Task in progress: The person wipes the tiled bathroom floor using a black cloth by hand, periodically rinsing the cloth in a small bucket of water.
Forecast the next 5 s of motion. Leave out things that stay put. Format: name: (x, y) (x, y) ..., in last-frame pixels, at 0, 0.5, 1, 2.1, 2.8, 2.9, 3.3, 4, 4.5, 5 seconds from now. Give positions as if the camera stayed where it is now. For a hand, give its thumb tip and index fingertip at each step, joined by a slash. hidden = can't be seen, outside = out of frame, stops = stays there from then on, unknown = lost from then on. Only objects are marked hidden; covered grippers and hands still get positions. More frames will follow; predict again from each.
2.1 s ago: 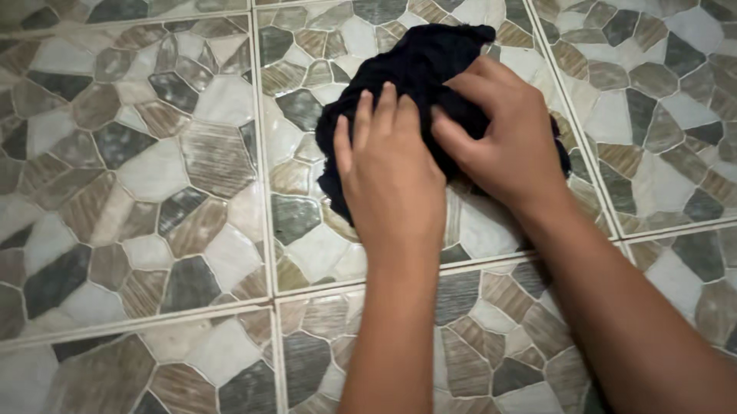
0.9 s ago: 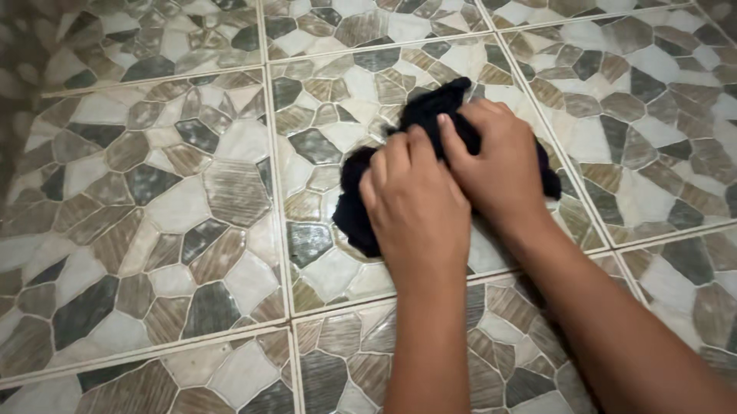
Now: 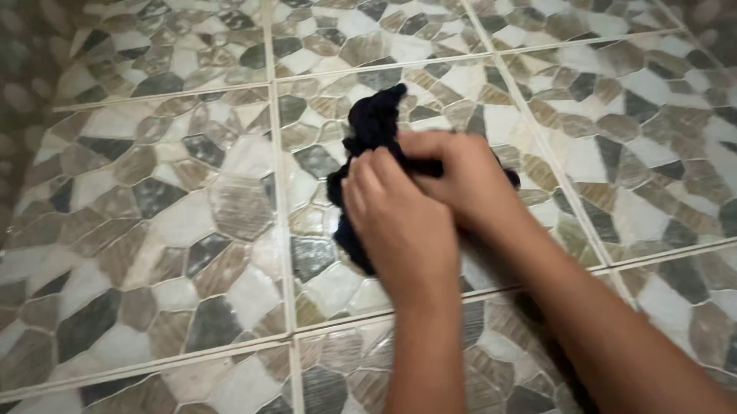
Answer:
black cloth: (405, 178) (437, 180) (408, 195) (386, 165) (370, 178) (371, 174) (417, 182) (469, 196) (412, 177) (367, 266)
left hand: (409, 176)/(386, 149) (437, 176)/(406, 121) (401, 191)/(370, 148) (378, 167)/(336, 133) (374, 177)/(325, 142) (369, 172)/(323, 140) (421, 192)/(409, 137) (444, 196)/(437, 152) (392, 179)/(377, 150) (371, 300)/(339, 241)
right hand: (410, 173)/(404, 141) (432, 147)/(434, 128) (422, 194)/(393, 160) (360, 146)/(347, 108) (352, 162)/(337, 142) (352, 148)/(337, 116) (423, 159)/(423, 118) (510, 202)/(499, 133) (403, 189)/(393, 133) (372, 291)/(360, 224)

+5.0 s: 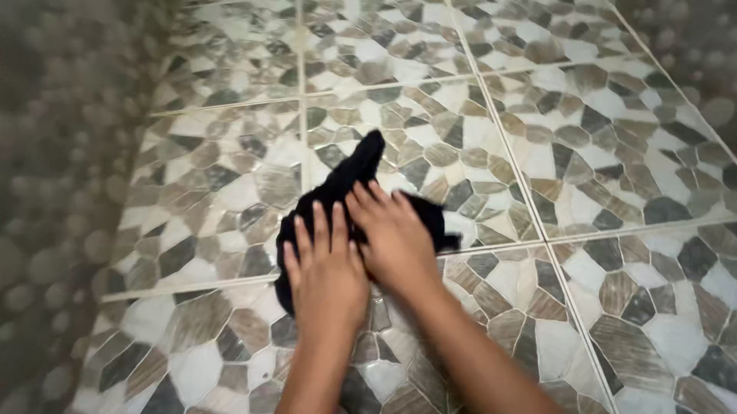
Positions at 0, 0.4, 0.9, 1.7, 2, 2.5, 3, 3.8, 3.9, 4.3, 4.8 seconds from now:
black cloth: (355, 224) (326, 198) (255, 167) (212, 277) (215, 278) (176, 334) (164, 352) (142, 369) (151, 385) (164, 343) (233, 338)
left hand: (356, 245)/(336, 205) (317, 203)/(313, 167) (237, 173)/(235, 145) (206, 306)/(181, 263) (208, 303)/(189, 261) (176, 369)/(138, 326) (148, 399)/(116, 348) (152, 402)/(99, 359) outside/(139, 373) (174, 357)/(130, 311) (260, 382)/(216, 318)
right hand: (359, 244)/(352, 196) (324, 200)/(333, 165) (255, 194)/(251, 157) (209, 301)/(197, 264) (209, 291)/(197, 256) (168, 379)/(176, 312) (145, 399)/(137, 334) outside/(103, 381) (153, 397)/(142, 377) (159, 371)/(141, 313) (240, 388)/(231, 315)

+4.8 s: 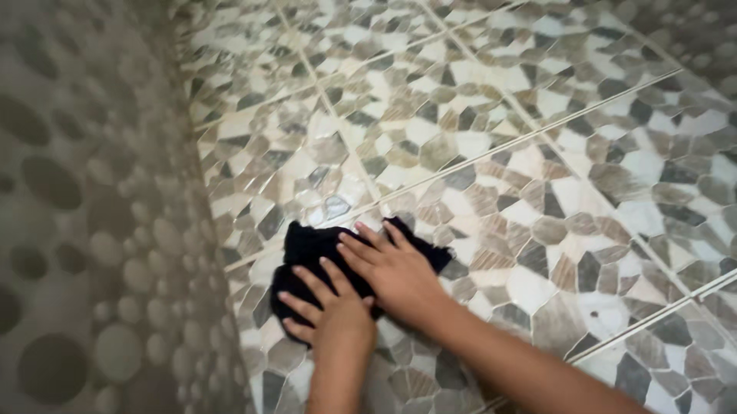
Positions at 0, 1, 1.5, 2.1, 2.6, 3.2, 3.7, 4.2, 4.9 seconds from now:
black cloth: (346, 270) (401, 241) (570, 174) (464, 279) (526, 210) (576, 262) (674, 141) (705, 202) (632, 170)
left hand: (373, 300)/(323, 264) (417, 261)/(376, 227) (568, 190)/(551, 153) (449, 300)/(411, 268) (516, 230)/(505, 190) (568, 284)/(546, 244) (690, 149)/(667, 127) (712, 232)/(693, 181) (641, 181)/(620, 150)
right hand: (366, 300)/(345, 249) (413, 234)/(407, 207) (577, 168)/(575, 136) (500, 295)/(475, 260) (551, 211)/(535, 189) (598, 259)/(579, 227) (695, 146)/(695, 119) (719, 232)/(736, 194) (664, 169)/(665, 137)

